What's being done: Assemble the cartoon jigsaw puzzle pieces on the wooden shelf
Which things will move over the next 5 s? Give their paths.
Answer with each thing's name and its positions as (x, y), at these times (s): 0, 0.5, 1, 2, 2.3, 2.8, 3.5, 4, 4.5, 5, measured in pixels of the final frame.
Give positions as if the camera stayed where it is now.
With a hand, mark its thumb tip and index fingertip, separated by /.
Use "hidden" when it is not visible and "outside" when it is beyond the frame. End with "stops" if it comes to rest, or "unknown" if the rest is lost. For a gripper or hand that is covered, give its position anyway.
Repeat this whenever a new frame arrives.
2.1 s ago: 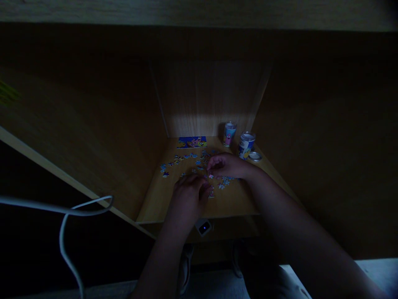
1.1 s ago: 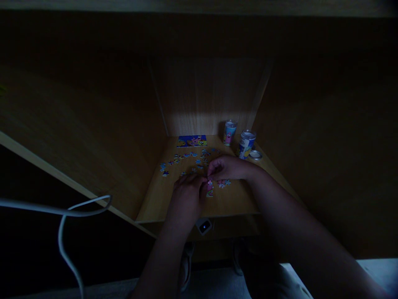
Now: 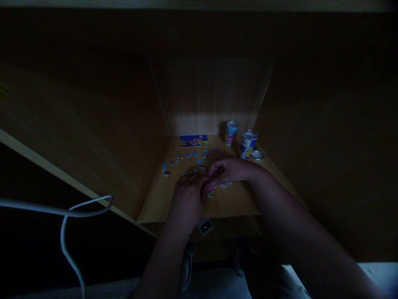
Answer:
left hand: (207, 185)/(210, 184) (207, 186)/(208, 182) (187, 178)/(192, 175) (184, 183)/(188, 183) (186, 182)/(190, 183) (192, 183)/(196, 185) (190, 182)/(194, 185) stops
right hand: (210, 187)/(210, 180) (207, 180)/(211, 177) (208, 162)/(214, 163) (220, 155)/(220, 155) (219, 156)/(219, 156) (229, 138)/(227, 148) (227, 147)/(229, 152) (226, 151)/(232, 157) (227, 170)/(233, 170) (226, 168)/(229, 169)

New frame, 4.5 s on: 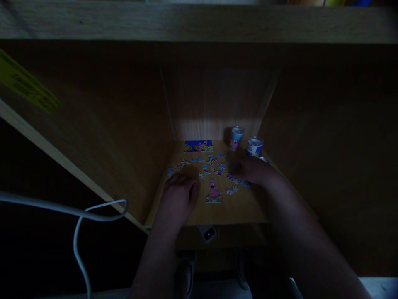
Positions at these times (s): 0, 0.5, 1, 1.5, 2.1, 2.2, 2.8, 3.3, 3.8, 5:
pink and blue jigsaw piece: hidden hidden (217, 171) (216, 173) (213, 180) (212, 181) (214, 182) (212, 183) (211, 181) (216, 181)
left hand: (195, 185)/(197, 189) (194, 185)/(197, 189) (196, 186)/(198, 190) (199, 188)/(201, 191) (215, 194)/(211, 180) (216, 194)/(212, 180) (205, 187)/(211, 185) (206, 186)/(213, 186) (209, 189)/(213, 182) (205, 191)/(211, 190)
right hand: (232, 176)/(239, 176) (231, 173)/(235, 174) (216, 171)/(219, 174) (215, 172)/(220, 177) (213, 179)/(218, 183) (213, 180)/(217, 184) (212, 186)/(215, 188) (211, 192)/(213, 193) (211, 192)/(213, 192) (213, 183)/(224, 189)

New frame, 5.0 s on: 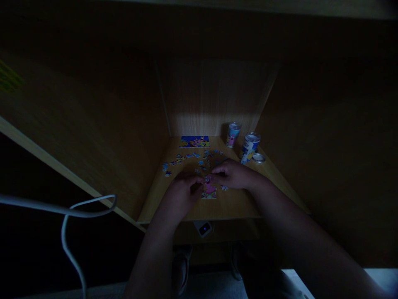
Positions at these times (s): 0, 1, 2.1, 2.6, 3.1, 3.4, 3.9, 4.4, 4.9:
pink and blue jigsaw piece: (212, 177) (212, 177) (212, 176) (216, 168) (214, 167) (222, 153) (250, 179) stops
left hand: (200, 187)/(206, 186) (202, 186)/(206, 190) (208, 188)/(210, 192) (206, 188)/(210, 186) (206, 187)/(209, 183) (211, 189)/(213, 187) (212, 189)/(212, 189) (208, 186)/(210, 187) (200, 182)/(206, 180)
right hand: (209, 179)/(220, 185) (210, 179)/(217, 185) (209, 180)/(217, 185) (212, 170)/(218, 179) (210, 172)/(221, 178) (221, 152)/(230, 163) (271, 170)/(266, 175) (252, 179)/(246, 174) (253, 177)/(250, 173)

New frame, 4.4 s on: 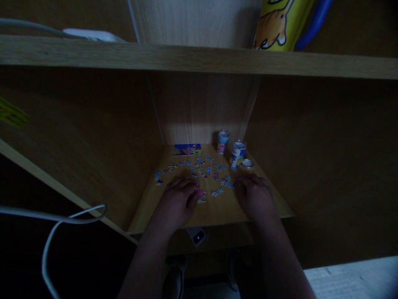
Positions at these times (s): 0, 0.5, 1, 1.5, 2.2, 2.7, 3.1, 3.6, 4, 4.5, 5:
yellow patterned jigsaw piece: hidden hidden hidden hidden (205, 196) (189, 191) (191, 193) (193, 194) (193, 194) hidden hidden
left hand: (199, 194)/(201, 194) (191, 190)/(197, 188) (180, 185)/(187, 182) (186, 185)/(191, 185) (203, 202)/(205, 193) (189, 195)/(191, 193) (191, 197)/(193, 195) (187, 195)/(196, 197) (188, 197)/(198, 199) (186, 196)/(196, 198) (188, 196)/(197, 196)
right hand: (241, 185)/(236, 181) (242, 184)/(240, 179) (253, 183)/(251, 186) (244, 182)/(245, 183) (210, 196)/(209, 197) (205, 199)/(204, 198) (202, 204)/(199, 202) (203, 204)/(199, 202) (203, 204)/(199, 201) (204, 201)/(200, 199) (229, 189)/(226, 187)

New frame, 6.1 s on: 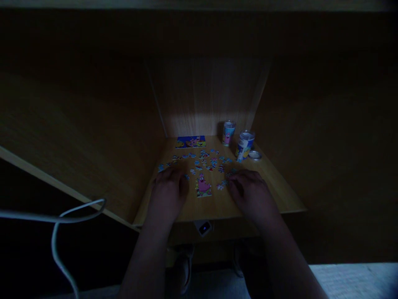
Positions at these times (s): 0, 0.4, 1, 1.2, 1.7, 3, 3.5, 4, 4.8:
blue and yellow jigsaw piece: (187, 177) (195, 179) stops
left hand: (183, 181)/(186, 179) (186, 188)/(196, 190) (188, 188)/(200, 187) (188, 187)/(200, 187) (186, 188)/(199, 186) stops

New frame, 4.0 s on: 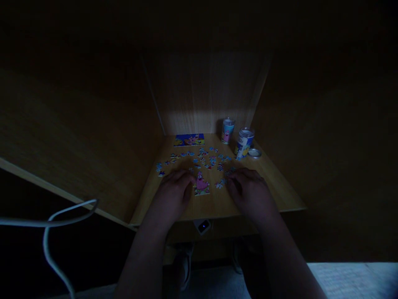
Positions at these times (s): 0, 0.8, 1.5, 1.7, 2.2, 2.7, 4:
left hand: (188, 184)/(196, 186) (186, 184)/(195, 184) (189, 185)/(195, 189) (193, 187)/(194, 189) (199, 185)/(192, 190) stops

